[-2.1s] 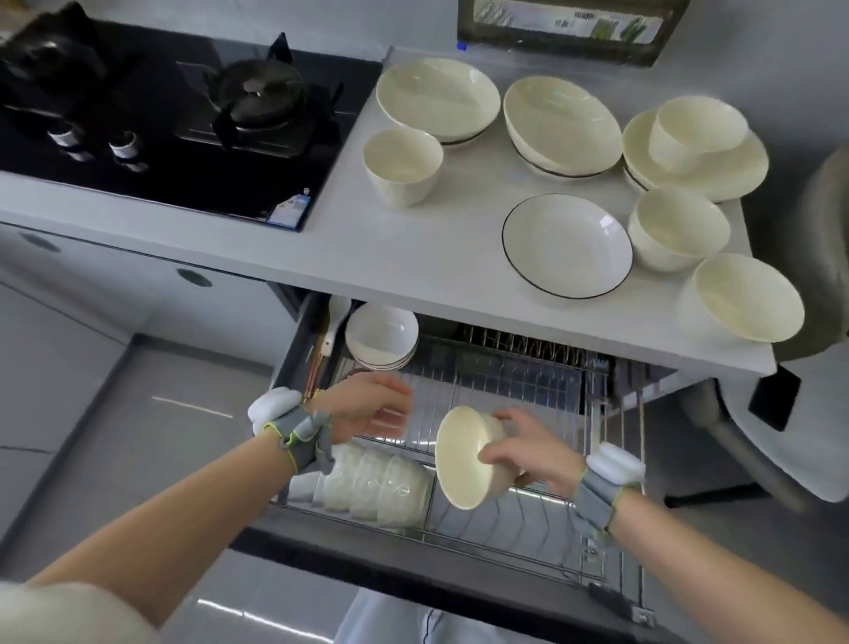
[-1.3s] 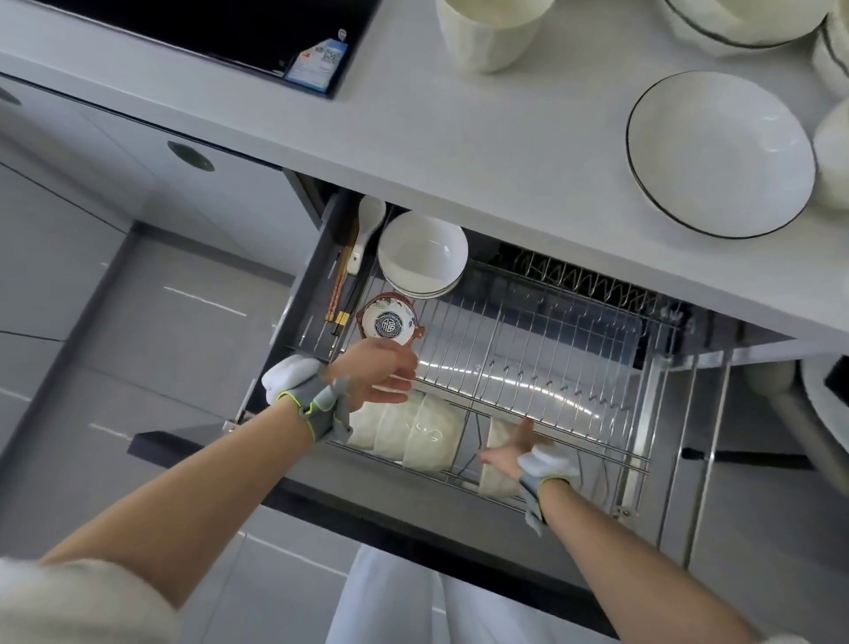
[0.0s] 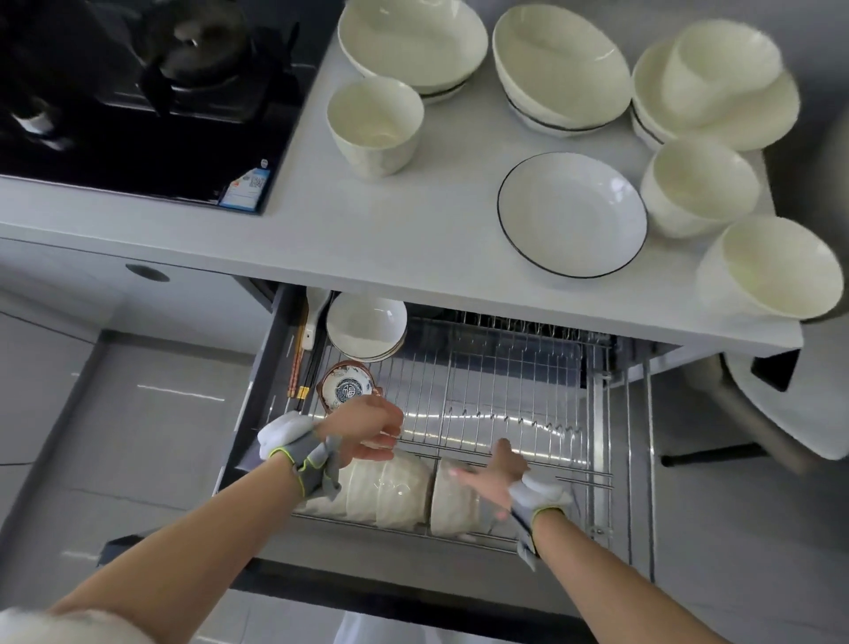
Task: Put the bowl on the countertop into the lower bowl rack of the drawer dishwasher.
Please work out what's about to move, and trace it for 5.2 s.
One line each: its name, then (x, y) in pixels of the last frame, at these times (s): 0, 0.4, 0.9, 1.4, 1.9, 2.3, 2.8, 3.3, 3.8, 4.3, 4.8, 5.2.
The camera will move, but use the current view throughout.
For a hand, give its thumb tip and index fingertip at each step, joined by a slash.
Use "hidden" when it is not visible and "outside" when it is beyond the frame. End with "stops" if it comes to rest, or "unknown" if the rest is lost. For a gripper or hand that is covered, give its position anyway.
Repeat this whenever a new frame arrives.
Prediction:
cream bowl: (772, 272) (772, 272) (772, 272) (761, 279) (672, 342) (573, 432) (532, 475) (498, 503) (480, 501) stops
left hand: (398, 421)/(407, 420) (469, 379)/(479, 378) (631, 299)/(642, 299) (668, 286)/(678, 285) (617, 340)/(629, 304) (519, 438)/(536, 395) (468, 430)/(473, 413) (448, 454)/(452, 448) (429, 450)/(433, 444) (432, 429)/(438, 423) (473, 385)/(482, 378) (514, 327)/(524, 320)
right hand: (446, 467)/(490, 451) (507, 405)/(547, 389) (717, 281)/(695, 314) (731, 311)/(737, 279) (692, 388)/(686, 351) (614, 460)/(604, 407) (530, 482)/(540, 438) (475, 497)/(506, 478) (458, 497)/(495, 477) (474, 491)/(510, 468) (517, 429)/(528, 430) (563, 343)/(584, 339)

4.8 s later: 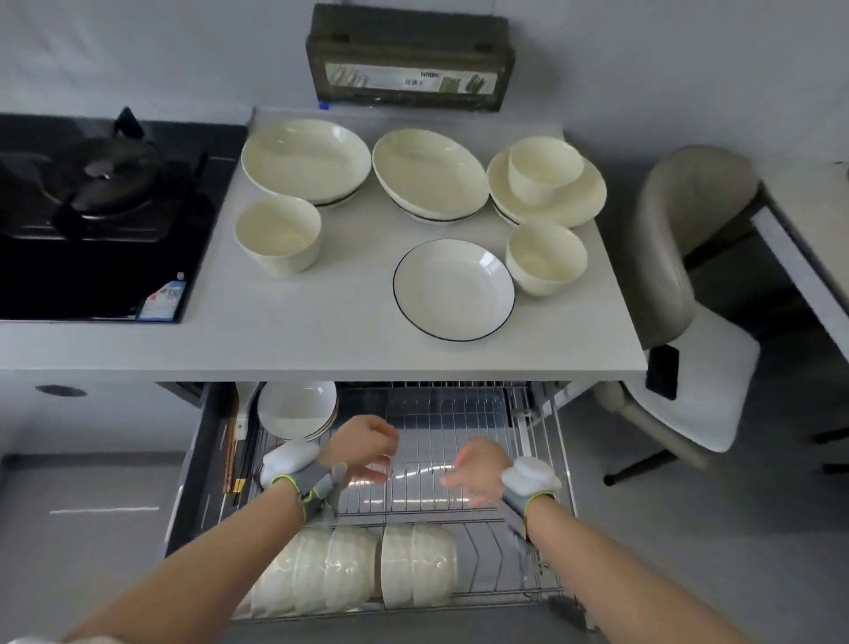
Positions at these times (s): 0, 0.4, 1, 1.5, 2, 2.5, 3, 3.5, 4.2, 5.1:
cream bowl: (545, 259) (545, 259) (544, 260) (557, 258) (510, 360) (496, 503) (477, 551) (463, 558) (463, 560) hidden
left hand: (393, 448)/(401, 440) (417, 391)/(425, 384) (478, 299)/(483, 291) (500, 259)/(495, 269) (463, 370)/(475, 334) (456, 479)/(450, 445) (412, 509)/(417, 500) (398, 521)/(403, 515) (390, 508)/(397, 500) (286, 308)/(287, 308)
right hand: (440, 481)/(452, 480) (463, 397)/(478, 392) (541, 281)/(553, 282) (576, 291)/(581, 272) (544, 375)/(540, 347) (499, 500)/(501, 456) (449, 546)/(481, 519) (435, 550)/(471, 533) (436, 526)/(475, 504) (325, 283)/(358, 294)

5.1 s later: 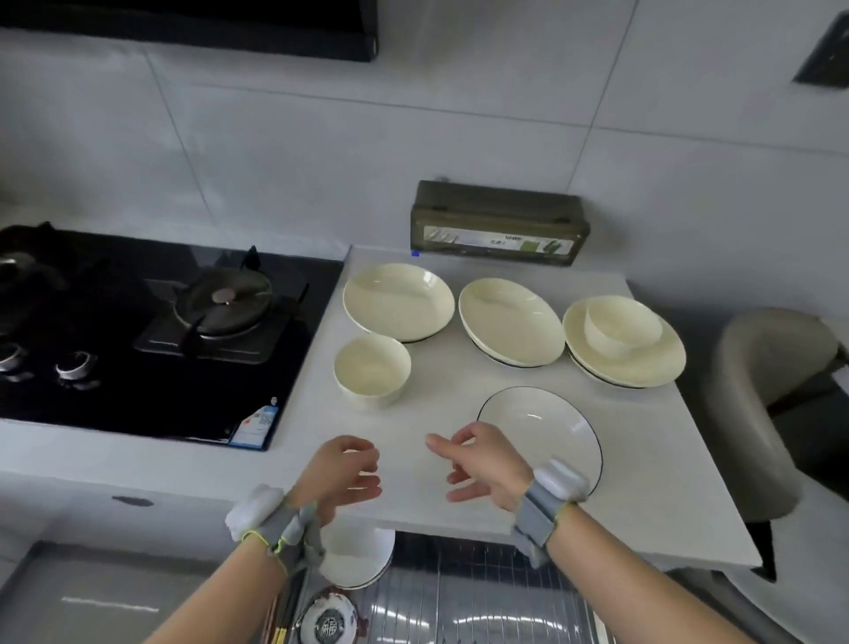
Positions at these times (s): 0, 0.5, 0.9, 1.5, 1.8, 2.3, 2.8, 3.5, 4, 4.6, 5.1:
cream bowl: (371, 370) (371, 366) (377, 380) (486, 547) outside outside outside outside outside stops
left hand: (377, 451)/(377, 449) (352, 379)/(343, 370) (353, 409)/(351, 383) (448, 571)/(464, 515) outside/(526, 588) outside outside outside outside (497, 486)/(503, 477) (515, 365)/(520, 357)
right hand: (423, 433)/(447, 442) (390, 367)/(402, 375) (404, 393)/(407, 382) (520, 571)/(501, 493) outside/(562, 571) outside outside outside outside (560, 489)/(573, 504) (586, 363)/(600, 381)

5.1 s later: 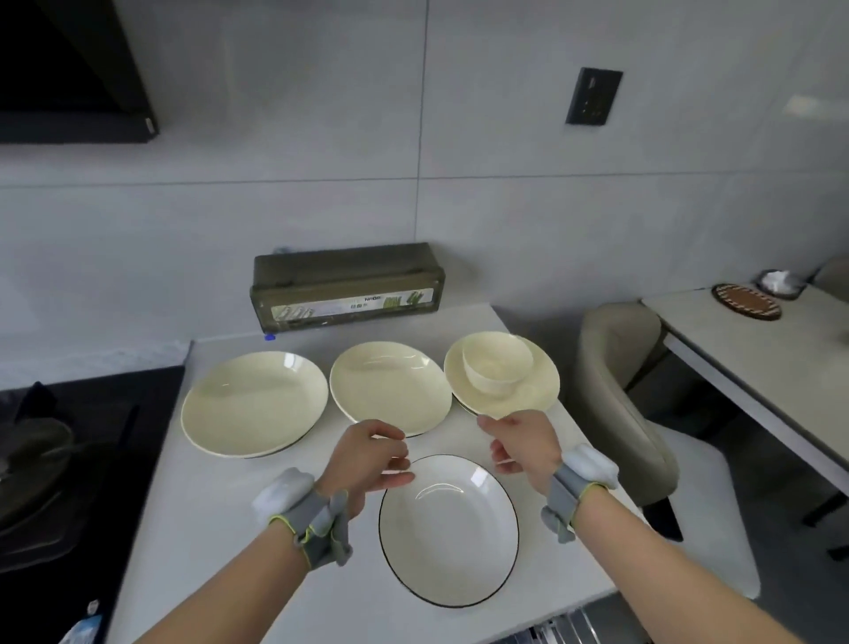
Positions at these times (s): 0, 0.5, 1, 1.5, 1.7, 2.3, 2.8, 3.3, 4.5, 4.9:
cream bowl: (496, 363) (498, 358) (495, 361) (493, 418) (500, 475) outside outside outside outside outside
left hand: (405, 452)/(407, 440) (469, 361)/(455, 361) (479, 382)/(467, 367) (474, 455)/(454, 411) (478, 522)/(460, 466) outside outside outside outside outside
right hand: (476, 420)/(494, 437) (510, 366)/(518, 372) (513, 384)/(510, 365) (526, 435)/(512, 413) (539, 489)/(513, 449) outside outside outside outside outside

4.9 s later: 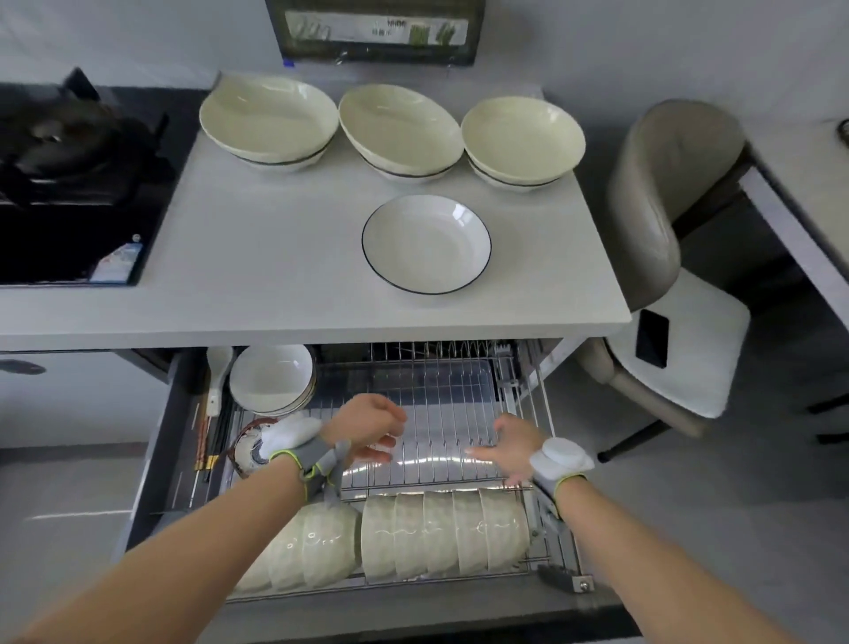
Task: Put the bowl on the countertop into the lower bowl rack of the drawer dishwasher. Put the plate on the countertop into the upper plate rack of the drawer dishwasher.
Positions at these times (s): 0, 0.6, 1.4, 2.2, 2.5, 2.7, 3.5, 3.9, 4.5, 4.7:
white plate with black rim: (426, 244) (426, 244) (427, 256) (457, 388) (464, 421) (477, 433) (497, 397) stops
left hand: (400, 427)/(409, 419) (364, 279)/(359, 272) (373, 291)/(370, 265) (388, 421)/(390, 385) (388, 446)/(395, 425) (386, 439)/(390, 425) (382, 424)/(387, 417) (384, 415)/(390, 409) (390, 415)/(397, 407) (389, 413)/(396, 407)
right hand: (461, 445)/(490, 423) (473, 282)/(482, 282) (472, 287)/(463, 269) (502, 407)/(492, 372) (510, 433)/(501, 393) (516, 432)/(504, 402) (515, 392)/(518, 383) (514, 388)/(516, 377) (508, 389)/(521, 374) (510, 385)/(525, 369)

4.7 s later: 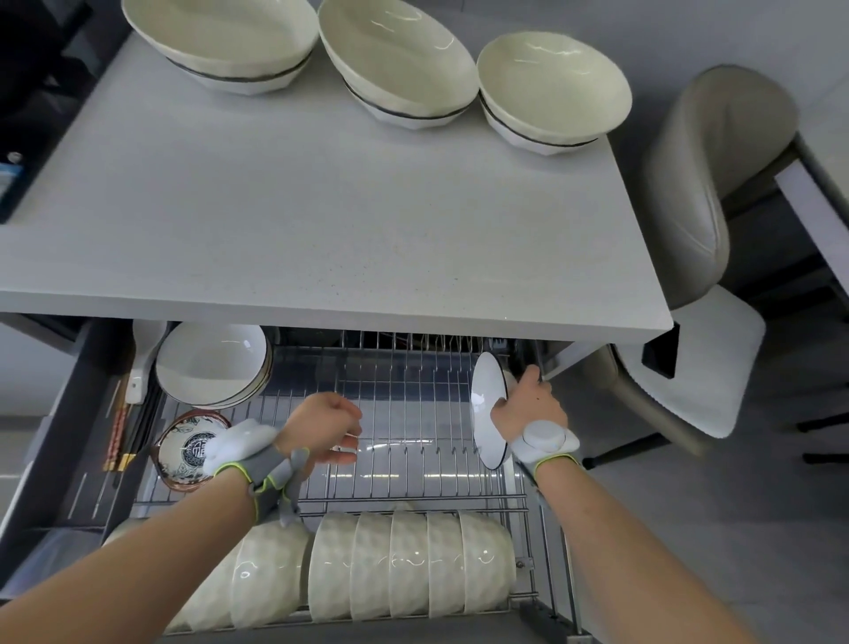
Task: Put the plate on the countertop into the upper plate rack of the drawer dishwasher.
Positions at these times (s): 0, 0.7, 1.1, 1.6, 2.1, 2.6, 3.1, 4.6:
cream deep plate: (398, 56) (398, 56) (398, 56) (398, 56) (401, 70) (378, 50) (364, 118) (378, 424)
left hand: (356, 428)/(366, 420) (352, 401)/(364, 390) (362, 314)/(373, 303) (345, 81)/(341, 104) (346, 87)/(355, 105) (317, 72)/(333, 70) (257, 163)/(275, 163) (210, 423)/(216, 431)
right hand: (507, 400)/(526, 382) (511, 378)/(535, 367) (512, 269)/(523, 269) (459, 116)/(450, 130) (424, 104)/(420, 113) (409, 108)/(404, 112) (424, 144)/(415, 101) (390, 397)/(410, 388)

